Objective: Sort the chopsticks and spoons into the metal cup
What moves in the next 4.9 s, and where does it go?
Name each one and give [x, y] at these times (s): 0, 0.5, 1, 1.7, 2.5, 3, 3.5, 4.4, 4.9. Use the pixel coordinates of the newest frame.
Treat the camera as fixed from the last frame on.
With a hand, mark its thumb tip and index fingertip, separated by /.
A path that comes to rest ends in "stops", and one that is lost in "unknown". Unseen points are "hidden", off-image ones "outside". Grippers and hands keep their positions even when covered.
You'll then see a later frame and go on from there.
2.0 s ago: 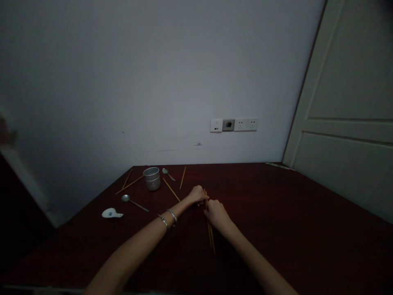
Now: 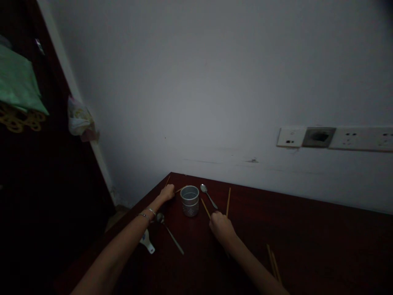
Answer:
wooden chopstick: [174, 193] [174, 185] [179, 170] [251, 234] outside outside outside outside outside
wooden chopstick: [214, 225] [220, 219] [232, 207] [266, 249] outside outside outside outside outside
left hand: [173, 195]/[174, 195] [174, 188]/[176, 187] [182, 168]/[182, 166] [249, 216]/[246, 211] [298, 261]/[291, 250] [315, 271]/[308, 266] [312, 264]/[304, 263] [287, 278]/[273, 266] unknown
right hand: [214, 220]/[212, 223] [220, 215]/[220, 219] [231, 200]/[229, 199] [261, 235]/[258, 228] [300, 279]/[292, 270] [308, 283]/[308, 285] [315, 290]/[315, 290] outside outside

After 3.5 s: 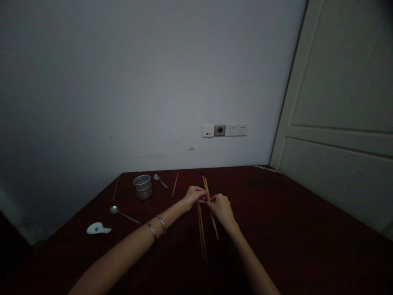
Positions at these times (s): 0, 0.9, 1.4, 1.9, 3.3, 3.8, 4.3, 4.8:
wooden chopstick: [209, 206] [209, 219] [208, 220] [207, 221] hidden hidden hidden [207, 218]
wooden chopstick: [211, 207] [211, 220] [210, 221] [209, 221] hidden hidden hidden [208, 218]
wooden chopstick: [116, 188] [116, 188] [116, 188] [116, 188] hidden hidden [113, 184] [134, 149]
wooden chopstick: [175, 184] [175, 184] [175, 184] [175, 184] [175, 186] [176, 186] [180, 183] [191, 170]
left hand: [209, 192]/[207, 194] [202, 206]/[198, 206] unknown
right hand: [209, 202]/[210, 203] [210, 215]/[211, 213] [208, 213]/[209, 211] [207, 213]/[208, 212] [175, 184]/[177, 183] [176, 183]/[176, 183] [179, 181]/[180, 180] [190, 167]/[190, 166]

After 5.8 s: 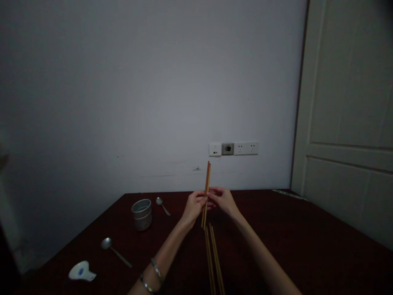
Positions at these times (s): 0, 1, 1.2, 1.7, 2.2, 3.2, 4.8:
wooden chopstick: [205, 194] [209, 205] [211, 209] [227, 249] [226, 254] [225, 264] hidden
wooden chopstick: [207, 196] [211, 207] [212, 211] [229, 251] [228, 255] [227, 265] hidden
left hand: [211, 197]/[207, 195] [212, 211]/[211, 206] [215, 213]/[213, 208] [201, 208]/[202, 210] [198, 212]/[198, 214] [197, 215]/[197, 216] [113, 247]/[119, 245]
right hand: [207, 194]/[206, 191] [208, 197]/[209, 200] [210, 199]/[210, 199] [224, 236]/[225, 229] unknown

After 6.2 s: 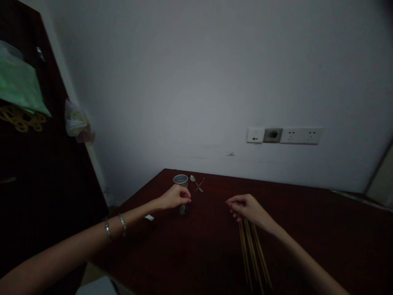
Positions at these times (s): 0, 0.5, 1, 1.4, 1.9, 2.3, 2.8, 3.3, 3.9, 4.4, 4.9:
long-handled metal spoon: [192, 196] [236, 201] [255, 210] [263, 216] [262, 227] [262, 229] stops
left hand: [190, 201]/[190, 201] [238, 204]/[235, 203] [257, 213]/[255, 213] [243, 202]/[242, 207] [229, 200]/[228, 205] [228, 201]/[228, 206] [228, 202]/[228, 206] [228, 202]/[228, 207] [207, 182]/[207, 185] [199, 184]/[199, 184] [201, 184]/[199, 182]
right hand: [229, 205]/[226, 205] [243, 192]/[242, 191] [251, 199]/[251, 201] [259, 206]/[260, 209] [260, 218]/[260, 217] [260, 219]/[260, 217] [259, 220]/[260, 218] [259, 221]/[261, 219] [271, 215]/[269, 219] stops

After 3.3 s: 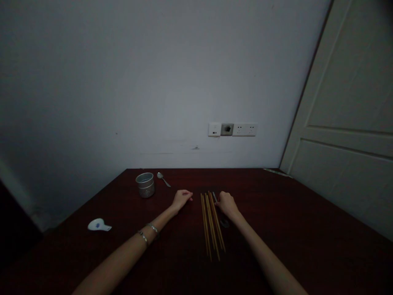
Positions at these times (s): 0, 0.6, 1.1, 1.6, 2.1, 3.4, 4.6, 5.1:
short metal spoon: [164, 179] [164, 179] [165, 180] [164, 180] [170, 176] [205, 177] [216, 185] [224, 197]
left hand: [192, 193]/[193, 197] [174, 178]/[174, 180] [166, 181]/[166, 181] [169, 181]/[166, 179] [171, 176]/[170, 176] [213, 183]/[215, 179] [217, 179]/[216, 181] [197, 181]/[198, 186]
right hand: [217, 204]/[219, 201] [226, 196]/[225, 200] [226, 194]/[226, 201] [226, 194]/[226, 202] [225, 194]/[226, 201] [219, 184]/[218, 188] [215, 186]/[214, 186] [224, 198]/[225, 199]

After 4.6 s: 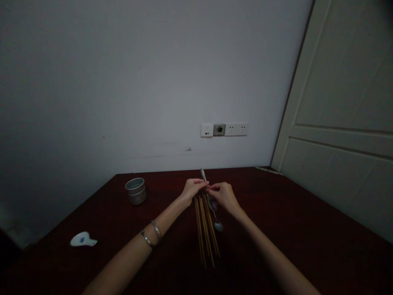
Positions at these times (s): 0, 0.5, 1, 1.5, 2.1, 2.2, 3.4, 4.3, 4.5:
short metal spoon: [208, 189] [218, 200] [217, 203] [217, 204] [217, 206] [216, 206] [214, 217] stops
white ceramic soup spoon: [83, 240] [83, 240] [83, 240] [83, 240] [83, 240] [83, 240] [84, 245] [96, 237] [99, 235]
left hand: [210, 182]/[209, 184] [191, 185]/[191, 190] [190, 187]/[190, 192] [190, 188]/[191, 193] [190, 189]/[191, 195] [190, 190]/[191, 195] [82, 256]/[98, 242] unknown
right hand: [208, 189]/[206, 190] [218, 200]/[219, 201] [219, 205]/[219, 204] [219, 206]/[221, 205] [217, 207]/[220, 209] [217, 207]/[220, 208] [156, 226]/[158, 233] [162, 225]/[164, 231] [163, 219]/[164, 223]

